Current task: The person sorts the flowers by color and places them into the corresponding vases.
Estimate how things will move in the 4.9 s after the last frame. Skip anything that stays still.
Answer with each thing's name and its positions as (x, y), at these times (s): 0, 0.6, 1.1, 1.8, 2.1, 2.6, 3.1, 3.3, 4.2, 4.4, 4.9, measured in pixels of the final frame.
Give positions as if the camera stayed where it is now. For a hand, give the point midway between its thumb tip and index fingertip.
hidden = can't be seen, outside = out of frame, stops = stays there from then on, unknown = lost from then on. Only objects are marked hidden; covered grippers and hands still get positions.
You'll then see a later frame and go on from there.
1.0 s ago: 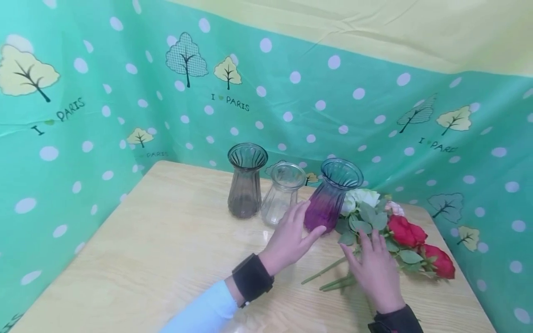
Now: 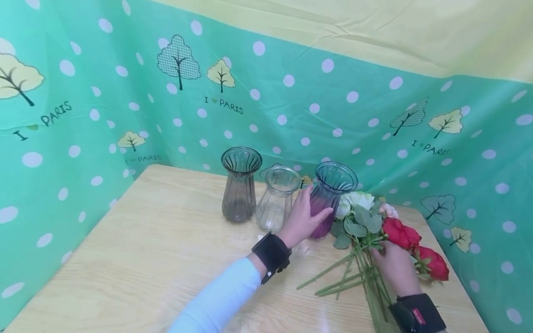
white rose: (361, 201) (361, 201) (363, 200) (398, 188) (432, 183) (504, 178) (531, 187) (531, 188) (519, 162) (509, 159) (460, 150)
right hand: (376, 250) (372, 249) (370, 246) (386, 230) (396, 215) (436, 186) (455, 175) (450, 175) (416, 167) (407, 166) (379, 170)

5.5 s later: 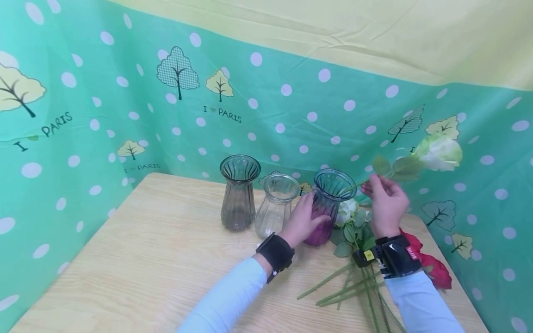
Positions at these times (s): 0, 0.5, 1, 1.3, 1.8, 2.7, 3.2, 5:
white rose: (440, 154) (414, 150) (398, 151) stops
right hand: (372, 175) (365, 179) (355, 184) (357, 185) (366, 204) (359, 243) (360, 241) unknown

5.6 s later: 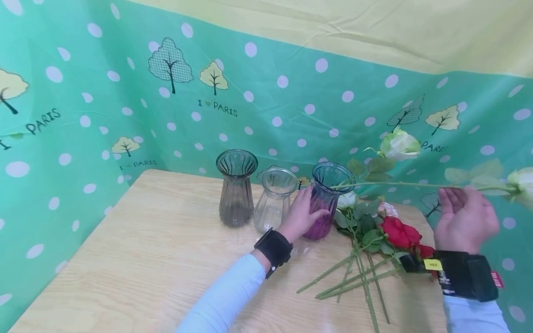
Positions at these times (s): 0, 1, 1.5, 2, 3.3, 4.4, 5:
white rose: (523, 187) (459, 142) (436, 143) (413, 146) (396, 153) (391, 156) (391, 156)
right hand: (470, 187) (401, 165) (388, 165) (373, 168) (361, 173) (366, 192) (362, 230)

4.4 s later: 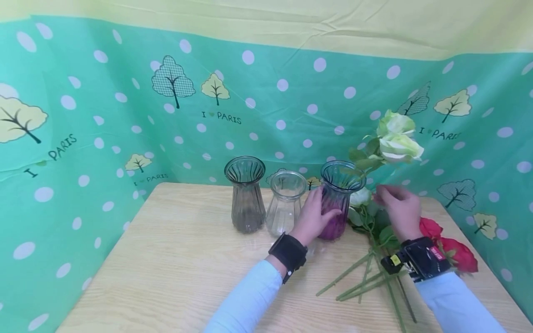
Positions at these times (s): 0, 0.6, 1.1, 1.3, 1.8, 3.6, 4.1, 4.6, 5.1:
white rose: (360, 197) (360, 197) (360, 197) (360, 197) (359, 197) (519, 180) (526, 176) (527, 158) (521, 139)
right hand: (378, 188) (378, 227) (374, 236) (372, 237) (370, 238) (460, 180) (463, 175) (447, 165) (440, 156)

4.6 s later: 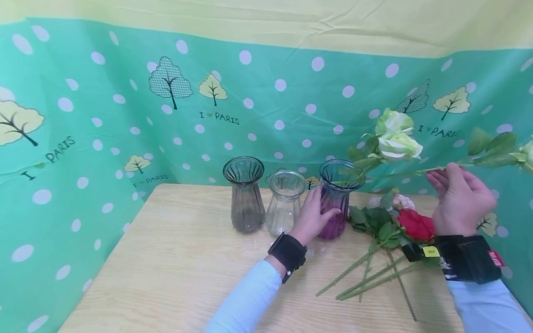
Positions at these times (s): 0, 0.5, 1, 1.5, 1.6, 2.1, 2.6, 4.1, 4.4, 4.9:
white rose: (527, 155) (522, 136) (507, 123) (486, 130) (483, 129) (452, 136) (441, 140) (413, 151) stops
right hand: (447, 163) (439, 154) (412, 152) (395, 156) (392, 157) (376, 164) (372, 169) (363, 178) (362, 180) (377, 185)

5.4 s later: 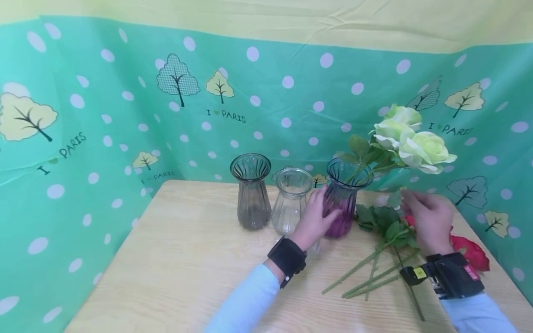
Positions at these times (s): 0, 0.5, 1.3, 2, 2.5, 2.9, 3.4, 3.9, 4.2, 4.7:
red rose: (411, 221) (411, 221) (411, 221) (411, 221) (411, 221) (411, 221) (428, 225) (429, 221) (436, 215) (473, 200)
left hand: (331, 197) (317, 206) (283, 199) stops
right hand: (404, 192) (415, 205) (414, 235) (413, 238) (408, 239) (402, 240) (395, 240) (397, 231) (406, 223) (425, 205)

